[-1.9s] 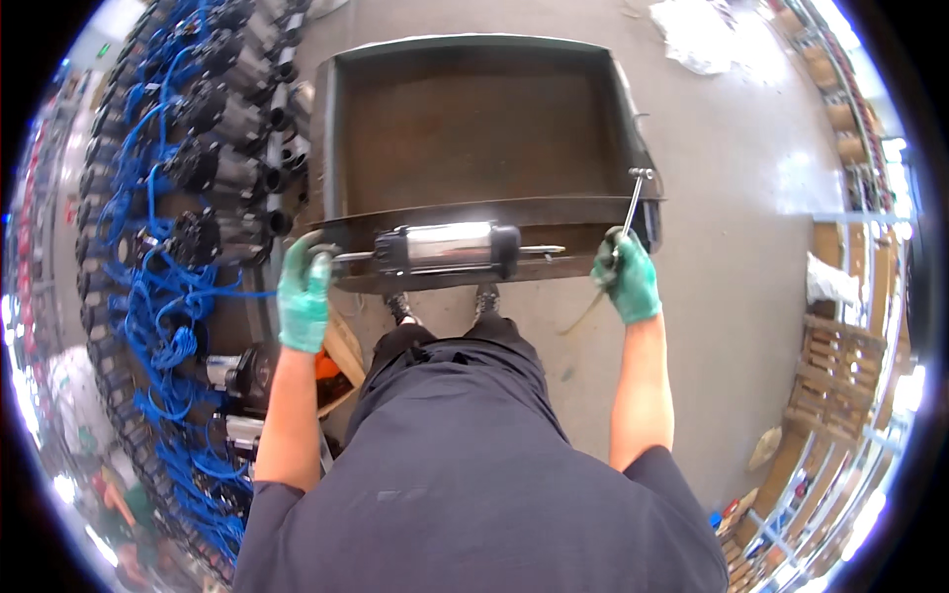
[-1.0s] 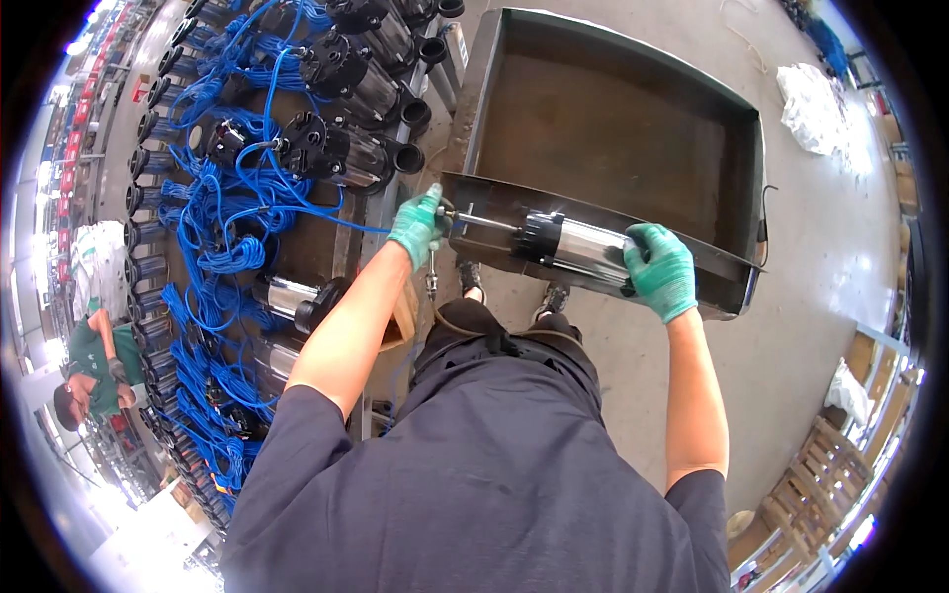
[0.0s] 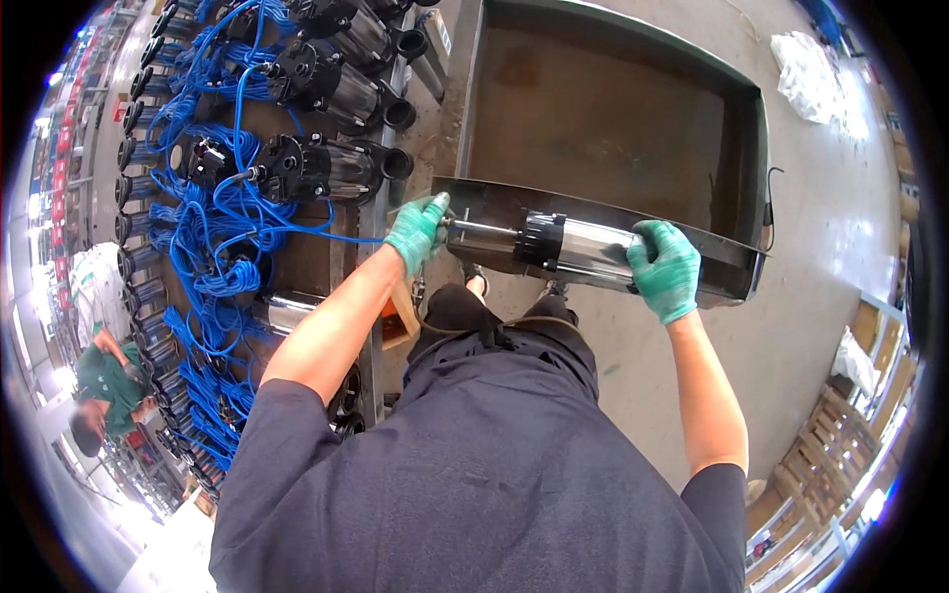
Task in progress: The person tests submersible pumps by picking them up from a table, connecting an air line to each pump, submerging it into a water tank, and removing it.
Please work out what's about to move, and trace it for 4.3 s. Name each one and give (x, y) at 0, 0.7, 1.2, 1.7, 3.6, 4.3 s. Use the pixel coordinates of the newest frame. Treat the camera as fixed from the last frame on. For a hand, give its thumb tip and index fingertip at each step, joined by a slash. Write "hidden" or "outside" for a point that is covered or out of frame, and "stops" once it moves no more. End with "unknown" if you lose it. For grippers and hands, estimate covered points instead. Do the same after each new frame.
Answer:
steel and black submersible pump with blue cable: (589, 252) (588, 247) (588, 247) (588, 247) (594, 147) (598, 148)
metal air chuck with hose: (424, 261) (467, 252) (746, 280) (749, 269) (763, 276) (763, 276)
left hand: (447, 193)/(450, 215) (420, 169)/(439, 175) (591, 255)/(592, 223) (425, 242)/(407, 223) (525, 154)/(514, 158) (514, 149)/(514, 138)
right hand: (639, 237)/(642, 230) (626, 261)/(633, 242) (737, 310)/(740, 307) (743, 289)/(754, 287) (636, 148)/(640, 129) (727, 203)/(727, 207)

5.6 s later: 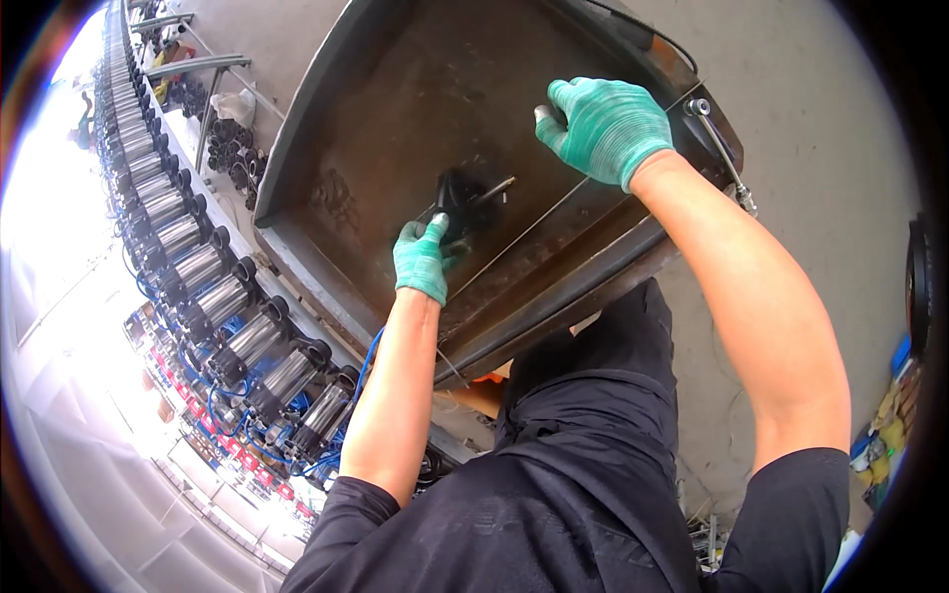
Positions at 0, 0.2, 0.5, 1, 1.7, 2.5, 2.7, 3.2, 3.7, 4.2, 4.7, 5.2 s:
steel and black submersible pump with blue cable: (460, 203) (460, 203) (460, 203) (461, 205) (462, 211) (451, 203) (454, 202) (454, 202) (433, 218) (371, 284) (431, 339) (501, 297)
left hand: (441, 215)/(432, 224) (439, 214)/(430, 227) (438, 216)/(429, 229) (437, 219)/(429, 231) (437, 224)/(429, 239) (441, 228)/(425, 249) (442, 227)/(427, 249) (444, 226)/(430, 249) (470, 220)/(465, 227) (402, 265)/(398, 273) (468, 346)/(464, 349) (446, 369)/(420, 358)
right hand: (550, 109)/(571, 110) (549, 108)/(571, 110) (548, 108)/(570, 109) (549, 110)/(570, 111) (552, 110)/(573, 111) (568, 115)/(568, 96) (570, 117)/(569, 95) (562, 115)/(563, 92) (576, 102)/(592, 104) (485, 205)/(496, 185) (522, 251)/(531, 263) (575, 249)/(580, 248)

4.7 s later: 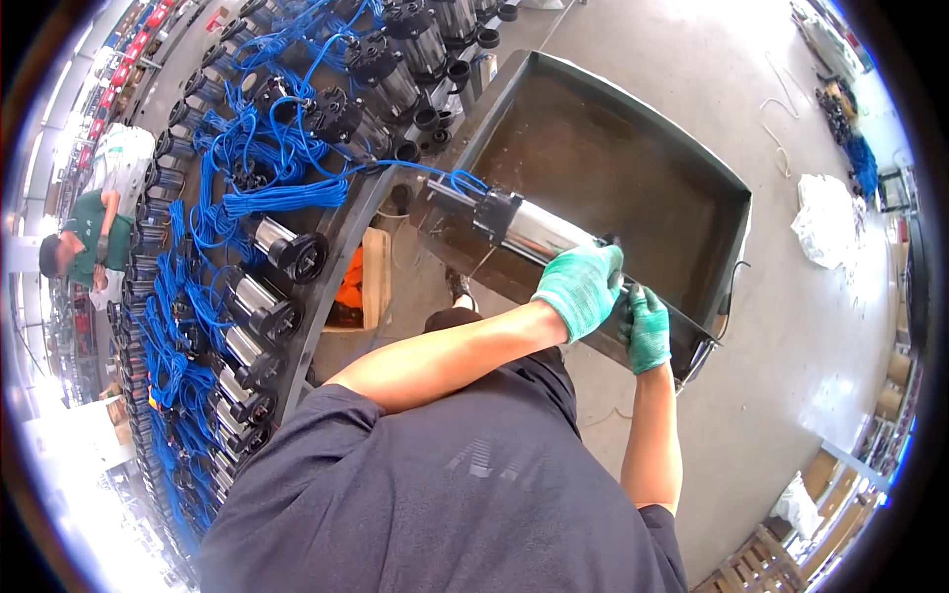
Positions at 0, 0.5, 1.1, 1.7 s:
steel and black submersible pump with blue cable: (544, 237) (546, 276) stops
left hand: (616, 275)/(608, 272) (502, 254)/(496, 227) (447, 232)/(451, 221) (455, 220)/(458, 216)
right hand: (635, 284)/(624, 291) (622, 314)/(615, 316) (625, 322)/(624, 322) (618, 338)/(623, 306)

